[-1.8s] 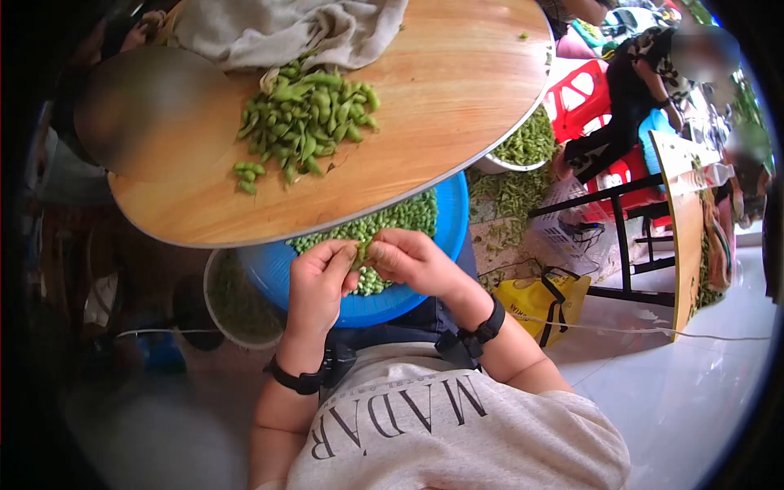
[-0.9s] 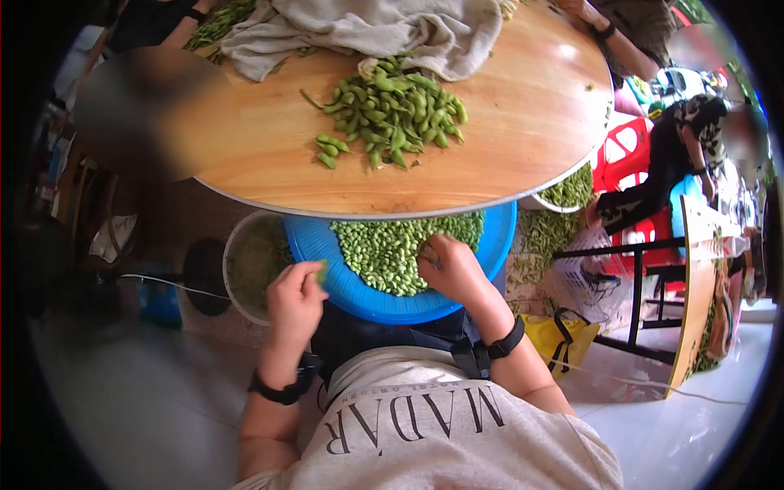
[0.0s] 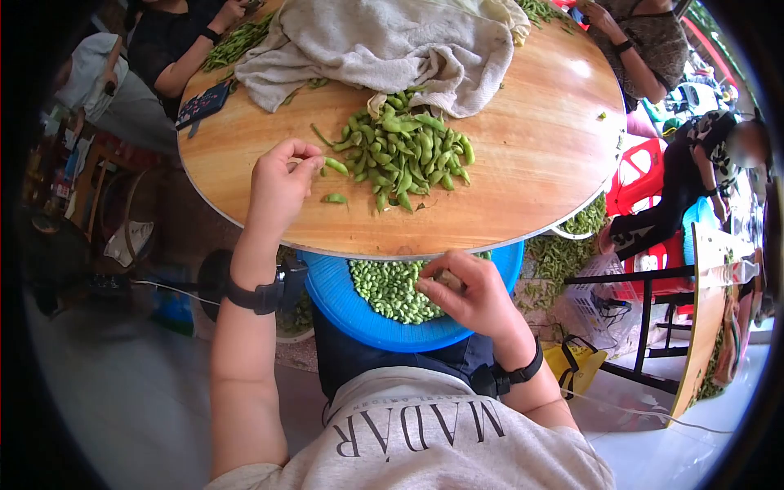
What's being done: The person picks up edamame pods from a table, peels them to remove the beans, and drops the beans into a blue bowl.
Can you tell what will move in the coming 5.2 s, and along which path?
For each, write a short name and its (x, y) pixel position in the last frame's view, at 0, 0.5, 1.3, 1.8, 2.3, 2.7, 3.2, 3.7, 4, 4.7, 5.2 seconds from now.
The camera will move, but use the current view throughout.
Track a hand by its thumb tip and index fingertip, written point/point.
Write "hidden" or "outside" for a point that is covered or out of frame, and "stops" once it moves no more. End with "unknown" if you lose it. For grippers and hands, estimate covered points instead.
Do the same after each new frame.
green edamame pod: (334, 165) (371, 239) (411, 281) (412, 286) (415, 295) (419, 294) (400, 286) (348, 295) hidden hidden hidden
green edamame pod: (328, 190) (328, 190) (328, 190) (328, 190) (328, 190) (328, 190) (328, 190) (328, 190) (328, 190) (392, 269) (394, 299)
left hand: (317, 162)/(317, 157) (366, 243)/(366, 231) (410, 296)/(409, 282) (402, 280)/(414, 286) (415, 287)/(417, 291) (414, 299)/(417, 293) (397, 290)/(397, 275) (337, 292)/(342, 285) (270, 254)/(263, 250) (385, 273)/(387, 264) (397, 305)/(397, 304)
right hand: (421, 288)/(429, 278) (387, 267)/(397, 259) (420, 279)/(410, 293) (422, 288)/(420, 302) (421, 302)/(431, 290) (428, 300)/(429, 284) (422, 291)/(423, 284) (417, 289)/(410, 280) (424, 287)/(424, 281) (420, 257)/(402, 291) (407, 290)/(404, 310)

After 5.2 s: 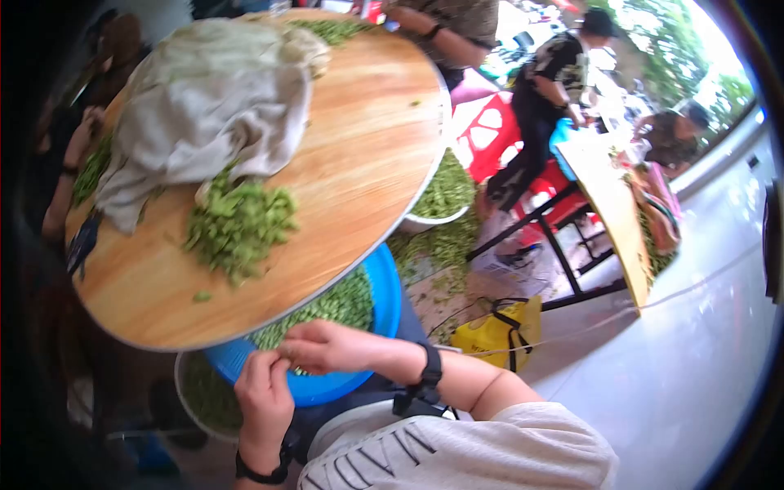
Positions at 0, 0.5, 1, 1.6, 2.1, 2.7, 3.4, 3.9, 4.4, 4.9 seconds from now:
green edamame pod: (281, 356) (288, 350) (292, 362) (322, 364) (411, 354) (440, 347) (454, 351) (449, 363) (449, 350) (449, 344)
left hand: (282, 361)/(281, 359) (288, 359)/(287, 356) (299, 359)/(301, 364) (319, 357)/(319, 359) (414, 353)/(415, 355) (443, 346)/(442, 350) (459, 353)/(460, 353) (454, 369)/(452, 367) (460, 350)/(457, 351) (457, 344)/(460, 345)
right hand: (282, 345)/(292, 361) (290, 343)/(299, 361) (305, 362)/(321, 369) (354, 374)/(353, 366) (442, 362)/(444, 356) (469, 352)/(463, 345) (483, 353)/(474, 351) (475, 374)/(477, 366) (475, 354)/(470, 349) (470, 353)/(467, 342)

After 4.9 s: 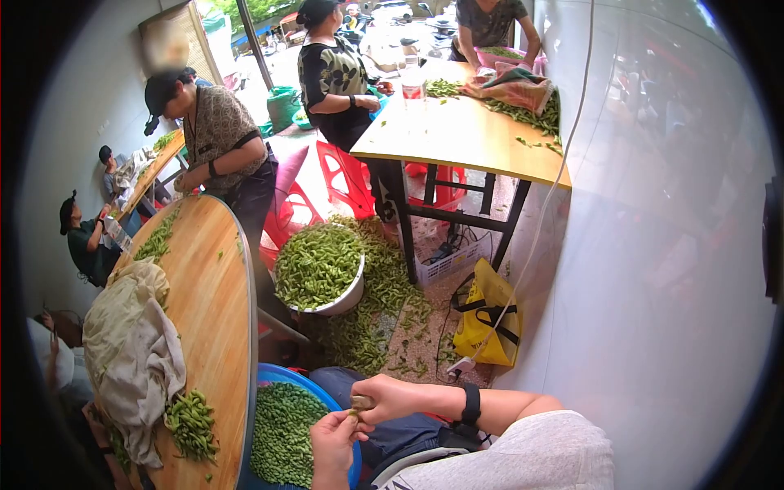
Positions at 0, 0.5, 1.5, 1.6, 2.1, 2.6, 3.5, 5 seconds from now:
green edamame pod: (354, 415) (336, 419) hidden hidden hidden hidden hidden hidden
green edamame pod: hidden hidden hidden hidden hidden (192, 465) (278, 482) (285, 486)
left hand: (352, 415)/(359, 412) (335, 426)/(337, 420) (204, 488)/(203, 486) outside (190, 476)/(182, 471) (192, 469)/(187, 465) (279, 482)/(279, 478) (281, 485)/(288, 486)
right hand: (361, 418)/(358, 407) (364, 406)/(357, 400) (329, 387)/(336, 381) (316, 399)/(320, 396) (281, 426)/(280, 420) (271, 432)/(269, 427) outside/(279, 483) (280, 487)/(292, 482)

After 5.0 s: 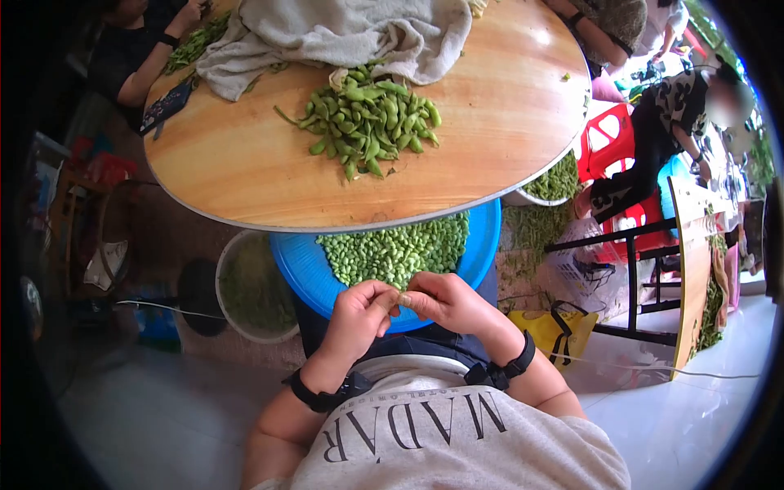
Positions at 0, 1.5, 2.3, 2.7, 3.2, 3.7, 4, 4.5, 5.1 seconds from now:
green edamame pod: hidden (418, 233) (422, 269) (403, 279) (400, 293) hidden hidden hidden hidden
green edamame pod: hidden hidden hidden hidden hidden hidden (344, 168) (352, 220) (386, 265)
left hand: (393, 291)/(399, 299) (401, 232)/(403, 217) (418, 276)/(420, 270) (397, 270)/(404, 275) (394, 285)/(403, 285) (291, 234)/(277, 211) (345, 173)/(333, 169) (356, 235)/(349, 220) (391, 268)/(374, 266)
right hand: (402, 300)/(412, 303) (455, 225)/(429, 233) (430, 263)/(431, 289) (409, 279)/(416, 292) (403, 294)/(409, 295) (408, 284)/(404, 267) (431, 278)/(431, 263) (392, 215)/(372, 242) (399, 253)/(394, 267)

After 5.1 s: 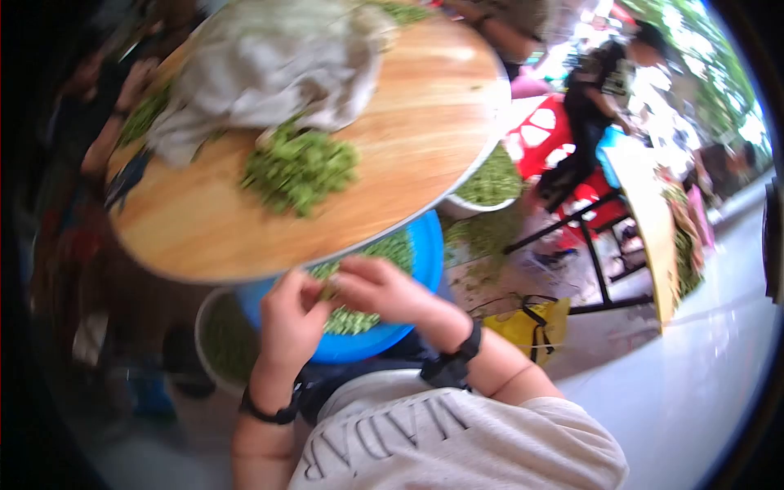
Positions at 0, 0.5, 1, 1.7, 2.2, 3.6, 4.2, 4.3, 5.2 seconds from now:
green edamame pod: (327, 290) (346, 285) (352, 302) (351, 295) (341, 286) (318, 313) hidden hidden hidden
green edamame pod: hidden hidden hidden hidden hidden hidden (313, 134) (316, 131) (334, 263)
left hand: (333, 292)/(317, 293) (357, 295)/(340, 294) (353, 305)/(347, 301) (343, 302)/(339, 299) (333, 289)/(337, 291) (304, 309)/(305, 312) (256, 291)/(255, 282) (262, 278)/(264, 271) (340, 278)/(327, 271)
right hand: (334, 278)/(336, 292) (357, 282)/(368, 291) (355, 289)/(363, 305) (357, 280)/(367, 302) (344, 284)/(355, 294) (340, 312)/(335, 303) (318, 140)/(320, 130) (322, 135)/(324, 129) (354, 232)/(345, 270)

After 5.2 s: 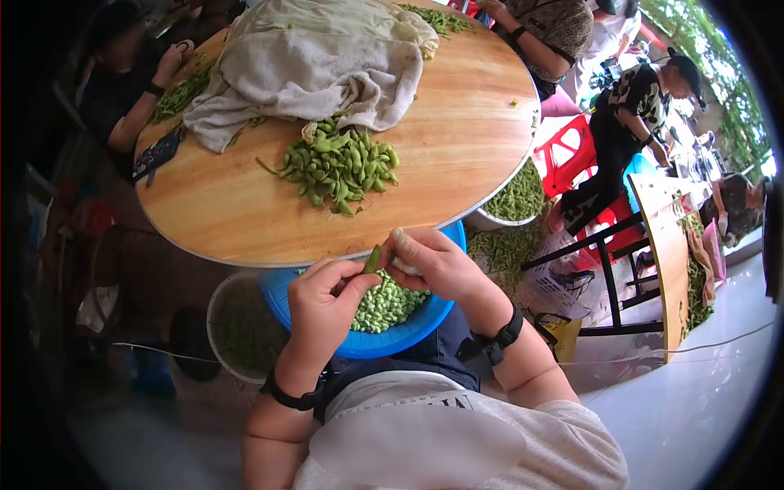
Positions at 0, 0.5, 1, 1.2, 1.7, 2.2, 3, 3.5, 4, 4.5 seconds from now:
green edamame pod: (372, 260) (370, 267) (364, 272) (364, 294) (369, 318) hidden hidden hidden hidden hidden
green edamame pod: hidden hidden hidden hidden hidden hidden (382, 270) (366, 278) (368, 283) (363, 287)
left hand: (375, 275)/(364, 267) (368, 278)/(361, 269) (355, 271)/(359, 278) (355, 284)/(359, 292) (362, 307)/(368, 315) (262, 324)/(254, 308) (376, 285)/(380, 269) (363, 295)/(359, 283) stops
right hand: (397, 232)/(383, 268) (376, 250)/(379, 272) (372, 276)/(385, 278) (372, 295)/(385, 289) (378, 321)/(378, 307) (391, 257)/(401, 246) (401, 271)/(391, 258) (379, 265)/(374, 289) (372, 275)/(367, 287) (370, 278)/(373, 292)

